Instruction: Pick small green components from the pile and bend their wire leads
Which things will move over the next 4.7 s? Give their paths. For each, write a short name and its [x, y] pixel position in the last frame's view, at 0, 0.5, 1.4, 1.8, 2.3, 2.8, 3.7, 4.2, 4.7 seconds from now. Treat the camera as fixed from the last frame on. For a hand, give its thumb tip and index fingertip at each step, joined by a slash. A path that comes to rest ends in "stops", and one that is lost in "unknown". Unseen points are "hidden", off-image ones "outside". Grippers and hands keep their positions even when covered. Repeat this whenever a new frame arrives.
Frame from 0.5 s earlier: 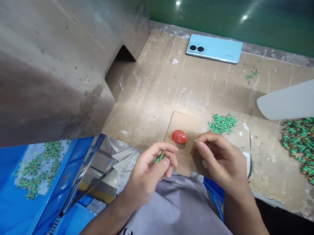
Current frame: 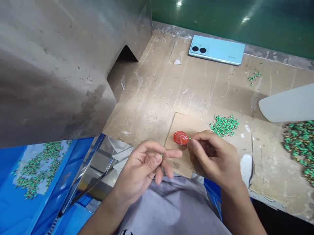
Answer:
bunch of small green components: [161, 155] [158, 160] [151, 167] [152, 171] [153, 171] [157, 168] [160, 170] stops
tiny green pin with metal tip: [189, 138] [190, 139] [183, 165] [180, 172] [180, 173] [180, 176] stops
green and brass component body: hidden [169, 162] [177, 169] [178, 172] [178, 174] [178, 177] [178, 182] stops
left hand: [165, 154]/[166, 154] [170, 157]/[178, 161] [189, 171]/[175, 167] [190, 176]/[182, 171] [190, 178]/[182, 175] [183, 179]/[176, 174] [181, 182]/[174, 176] [179, 178]/[174, 175] [178, 179]/[172, 173]
right hand: [192, 140]/[191, 145] [192, 141]/[192, 145] [185, 166]/[184, 172] [179, 171]/[182, 178] [178, 171]/[181, 180] [181, 176]/[182, 185] [178, 178]/[182, 186] [180, 181]/[178, 185] [179, 176]/[180, 183]

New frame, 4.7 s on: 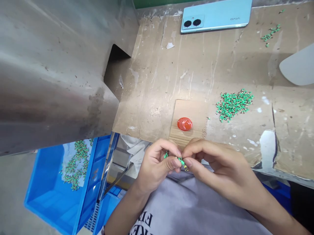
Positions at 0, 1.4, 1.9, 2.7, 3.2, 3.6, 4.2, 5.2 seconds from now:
bunch of small green components: [166, 155] [162, 160] [162, 165] [163, 166] [163, 164] [176, 158] [169, 145] [185, 156]
tiny green pin with metal tip: [183, 161] [189, 157] [188, 161] [192, 165] [190, 161] [201, 152] hidden hidden
green and brass component body: [183, 163] [186, 157] [185, 161] [189, 163] [186, 160] [198, 151] hidden hidden
left hand: [182, 162]/[176, 158] [195, 166]/[188, 156] [187, 161]/[190, 162] [190, 165]/[192, 160] [186, 163]/[189, 164] [195, 152]/[195, 151] [174, 144]/[169, 139] [195, 159]/[196, 158]
right hand: [183, 159]/[184, 165] [192, 161]/[185, 165] [196, 168]/[183, 167] [198, 165]/[190, 176] [197, 165]/[184, 166] [207, 154]/[202, 158] outside [201, 152]/[201, 157]

